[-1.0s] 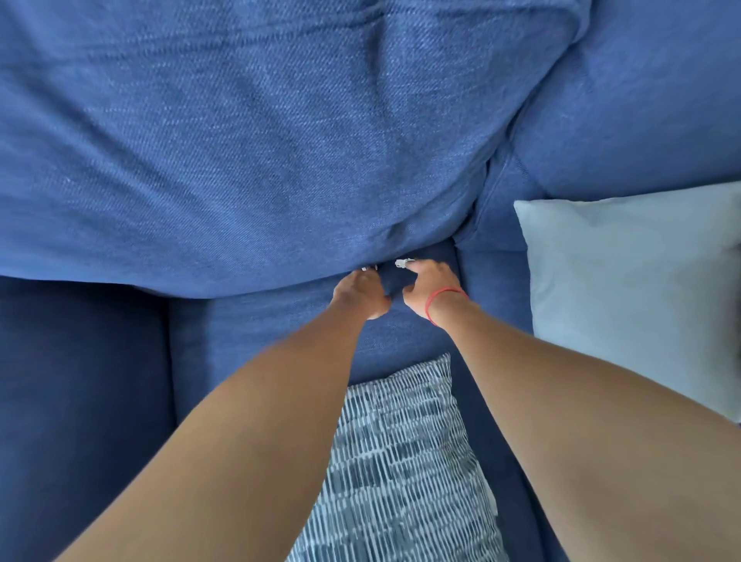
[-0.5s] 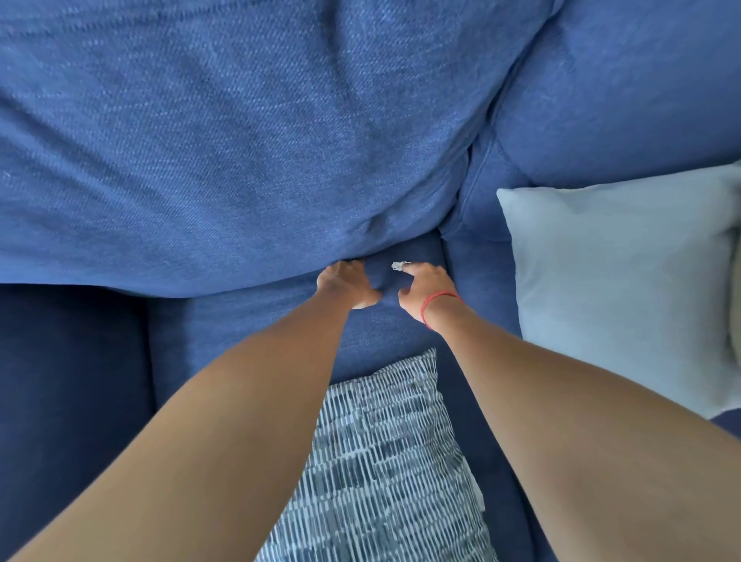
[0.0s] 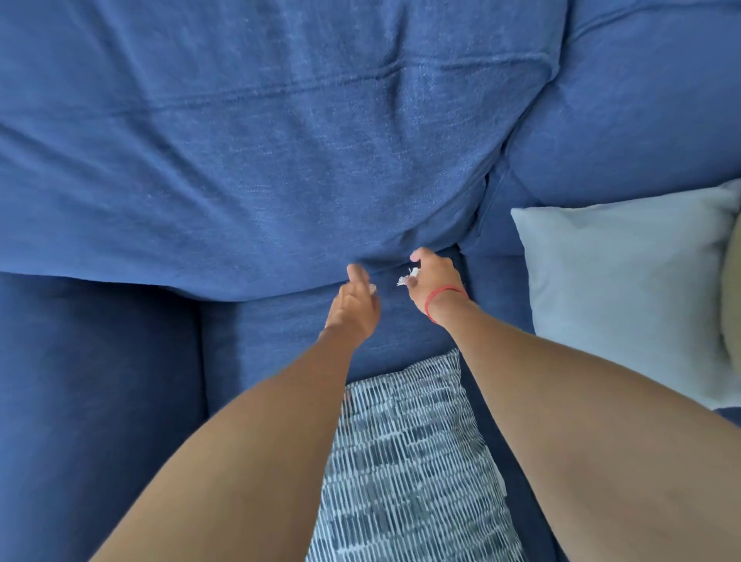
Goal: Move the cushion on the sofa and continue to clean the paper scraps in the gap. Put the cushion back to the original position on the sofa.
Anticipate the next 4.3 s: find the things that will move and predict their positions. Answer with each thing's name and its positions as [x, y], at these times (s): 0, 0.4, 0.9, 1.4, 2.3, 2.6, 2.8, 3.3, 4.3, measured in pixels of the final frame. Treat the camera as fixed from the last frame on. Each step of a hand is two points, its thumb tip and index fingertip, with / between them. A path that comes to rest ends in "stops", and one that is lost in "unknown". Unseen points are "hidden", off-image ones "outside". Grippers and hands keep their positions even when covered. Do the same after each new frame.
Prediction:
blue and white patterned cushion: [411, 469] [411, 469] [411, 469] [411, 469] [411, 469] [401, 484] [394, 488] [352, 383] [325, 273]
white paper scrap: [408, 277] [264, 277] outside hidden hidden hidden hidden hidden hidden
white paper scrap: [373, 289] [239, 305] outside hidden hidden hidden hidden hidden hidden
left hand: [369, 292]/[364, 283] [232, 313]/[241, 317] outside outside [275, 396]/[256, 380] [320, 424]/[239, 431] [302, 432]/[264, 428] [209, 346]/[191, 363] [54, 245]/[66, 257]
right hand: [415, 276]/[412, 263] [278, 276]/[271, 270] outside outside [339, 358]/[357, 333] [371, 414]/[444, 376] [387, 425]/[419, 401] [313, 324]/[359, 303] [339, 176]/[378, 143]

